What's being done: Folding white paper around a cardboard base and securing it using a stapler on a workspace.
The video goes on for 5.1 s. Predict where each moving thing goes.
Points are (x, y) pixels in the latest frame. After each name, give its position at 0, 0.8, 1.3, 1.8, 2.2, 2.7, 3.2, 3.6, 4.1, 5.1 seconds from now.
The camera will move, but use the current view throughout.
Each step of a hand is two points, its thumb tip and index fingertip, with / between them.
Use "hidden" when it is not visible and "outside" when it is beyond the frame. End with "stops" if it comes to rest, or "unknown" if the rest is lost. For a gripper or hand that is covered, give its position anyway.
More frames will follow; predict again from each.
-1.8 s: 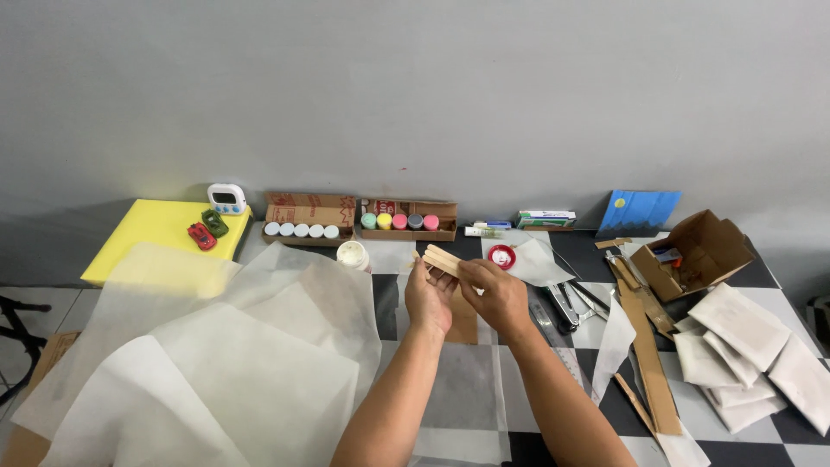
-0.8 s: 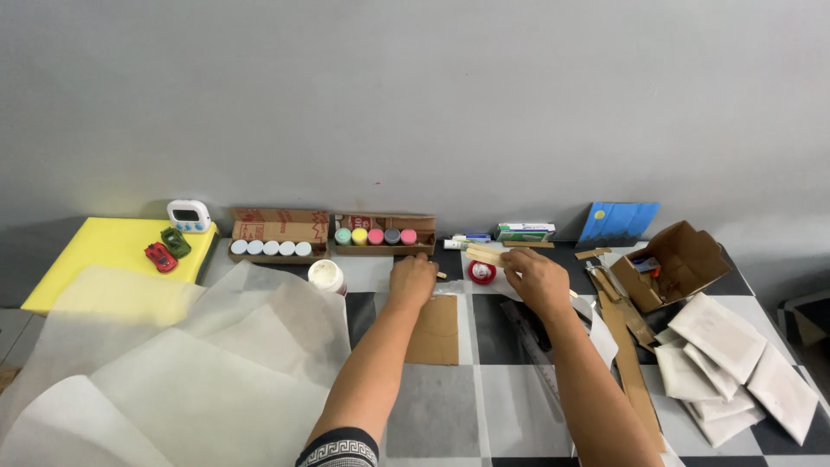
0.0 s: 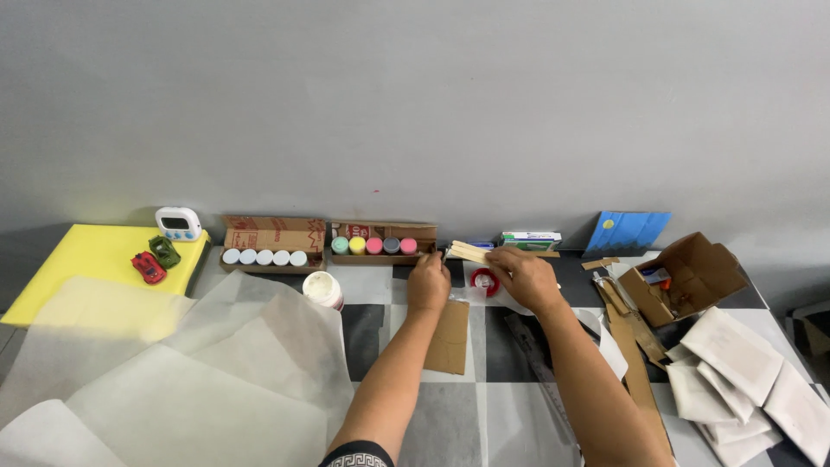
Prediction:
wooden glue stick spreader: hidden (553, 270) (535, 268) (515, 266) (405, 257) (327, 286) (435, 265) (517, 297) (501, 328) (472, 307)
brown cardboard square: (447, 337) (447, 337) (447, 337) (439, 331) (436, 343) (451, 328) (440, 341) (437, 349) (453, 365) (448, 364)
small translucent white paper sheet: (444, 387) (444, 387) (444, 387) (430, 396) (435, 412) (429, 420) (439, 403) (444, 432) (424, 417) (421, 415)
left hand: (440, 265)/(440, 255) (445, 269)/(444, 270) (440, 270)/(440, 263) (423, 339)/(426, 327) (426, 368)/(427, 349) (420, 372)/(428, 345) (428, 365)/(429, 344) (459, 390)/(433, 351) (446, 419)/(447, 360) (437, 410)/(420, 367)
right hand: (490, 265)/(488, 259) (484, 266)/(483, 261) (501, 259)/(498, 239) (485, 276)/(483, 266) (400, 259)/(396, 244) (325, 269)/(318, 262) (458, 264)/(463, 257) (526, 322)/(528, 310) (516, 346)/(508, 334) (484, 327)/(476, 327)

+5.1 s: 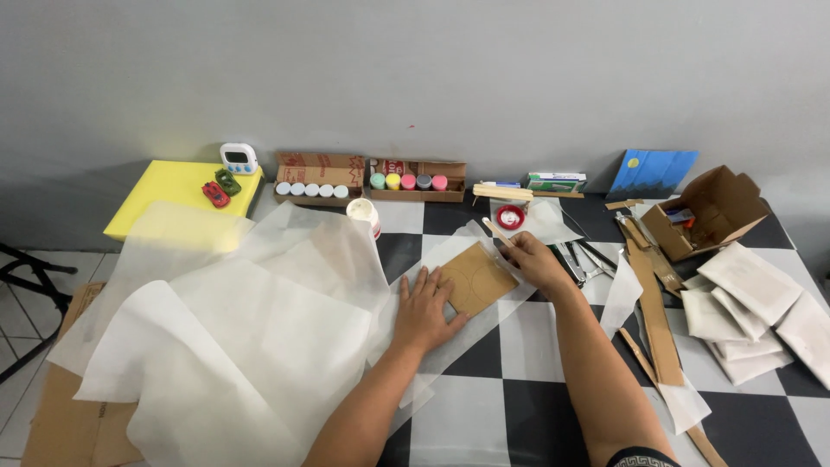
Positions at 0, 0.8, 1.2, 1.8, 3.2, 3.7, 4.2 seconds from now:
wooden glue stick spreader: (499, 233) (488, 252) (490, 247) (525, 247) (504, 258) (513, 275) (500, 264)
left hand: (466, 315)/(451, 283) (468, 317)/(453, 284) (478, 310)/(473, 279) (490, 299)/(482, 271) stops
right hand: (510, 250)/(503, 252) (501, 267)/(498, 267) (501, 266)/(499, 269) (545, 265)/(537, 253) (519, 269)/(513, 261) (537, 295)/(528, 291) (517, 274)/(510, 267)

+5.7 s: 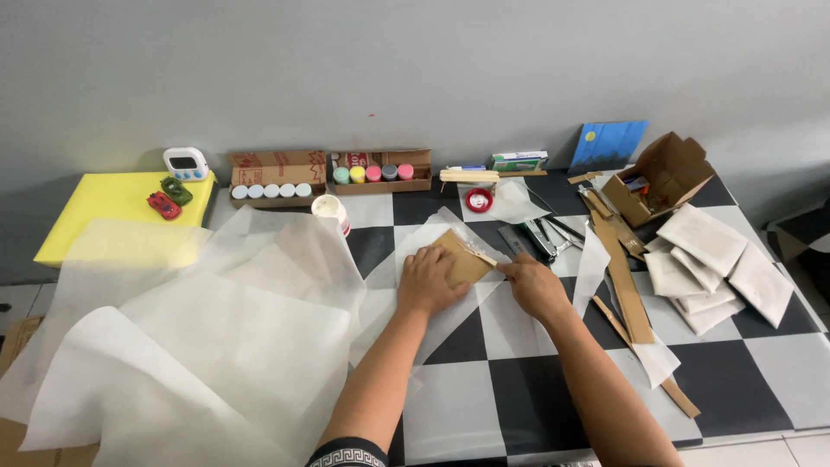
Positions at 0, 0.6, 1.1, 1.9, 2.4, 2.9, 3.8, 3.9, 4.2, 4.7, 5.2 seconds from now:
wooden glue stick spreader: (486, 259) (484, 262) (503, 263) (489, 253) (477, 247) (500, 271) (503, 270) (497, 262) (500, 275) (495, 266) (478, 256)
right hand: (512, 275)/(500, 271) (508, 276)/(495, 272) (525, 273)/(512, 267) (506, 243)/(500, 246) (497, 242)/(488, 245) (528, 275)/(514, 279) (529, 278)/(517, 277) (520, 275)/(507, 268) (529, 293)/(513, 285) (516, 284)/(505, 275) (504, 276)/(488, 268)

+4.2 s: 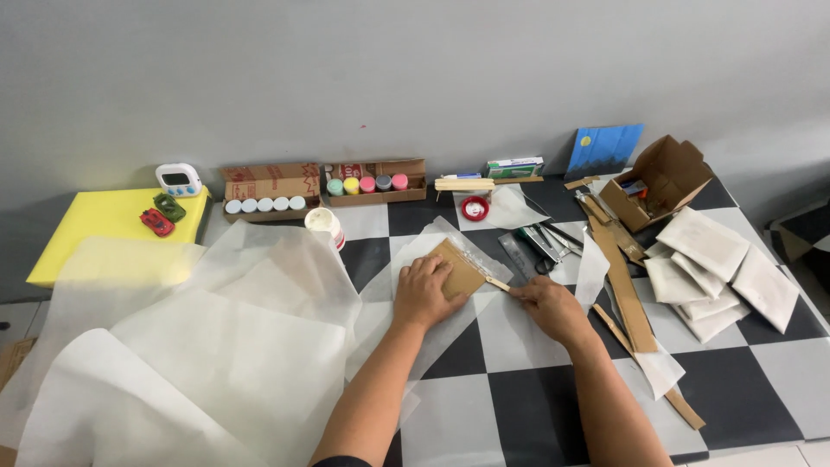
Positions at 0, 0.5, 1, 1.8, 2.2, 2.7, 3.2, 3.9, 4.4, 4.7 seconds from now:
wooden glue stick spreader: (499, 284) (494, 275) (476, 266) (476, 268) (513, 258) (482, 231) (458, 247) (477, 243) (480, 241) (454, 233)
right hand: (529, 303)/(513, 294) (516, 293)/(505, 284) (503, 285)/(487, 278) (506, 287)/(489, 285) (530, 275)/(522, 263) (482, 246)/(480, 250) (466, 260)/(467, 261) (481, 261)/(470, 260) (483, 256)/(471, 257) (460, 247)/(452, 249)

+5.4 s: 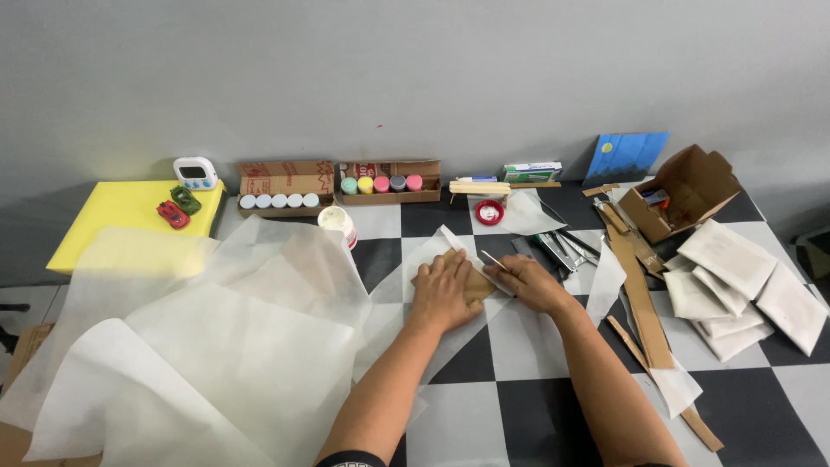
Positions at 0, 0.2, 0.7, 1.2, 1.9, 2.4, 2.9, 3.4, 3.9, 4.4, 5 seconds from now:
wooden glue stick spreader: (494, 261) (502, 274) (512, 241) (409, 215) (351, 215) stops
clear plastic ruler: (523, 248) (523, 248) (523, 248) (523, 248) (523, 248) (543, 279) (549, 304) (556, 318) (567, 326) (541, 316) (523, 306)
left hand: (477, 304)/(470, 263) (478, 305)/(476, 257) (477, 302)/(475, 264) (471, 298)/(465, 280) (475, 297)/(467, 276) (479, 303)/(476, 266) stops
right hand: (498, 273)/(491, 277) (509, 287)/(501, 289) (516, 260)/(509, 256) (437, 222)/(419, 213) (449, 216)/(445, 204) (536, 270)/(534, 263) (504, 288)/(498, 279) (517, 305)/(513, 303) (534, 300)/(525, 286) (515, 298)/(505, 288) (508, 292)/(496, 279)

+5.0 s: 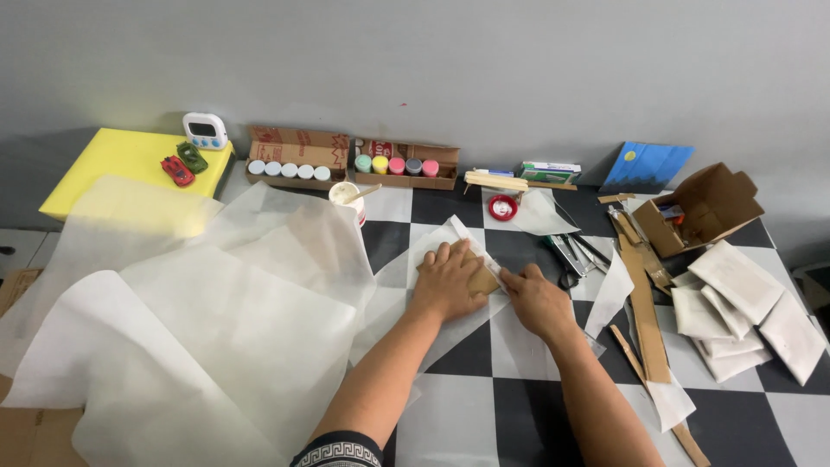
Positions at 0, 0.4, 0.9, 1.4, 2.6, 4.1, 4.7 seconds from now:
brown cardboard square: (480, 278) (480, 277) (481, 280) (481, 277) (464, 292) (476, 284) (477, 278)
clear plastic ruler: (543, 306) (551, 313) (579, 341) (526, 280) (519, 276) (572, 336) (569, 289)
left hand: (482, 296)/(481, 261) (482, 296)/(481, 260) (482, 296)/(481, 262) (483, 298)/(477, 267) (481, 299)/(469, 256) (491, 301)/(476, 249) (487, 301)/(472, 232)
right hand: (512, 290)/(501, 276) (518, 302)/(508, 285) (536, 325)/(526, 308) (492, 260)/(488, 247) (483, 260)/(476, 253) (531, 314)/(521, 307) (538, 265)/(525, 251)

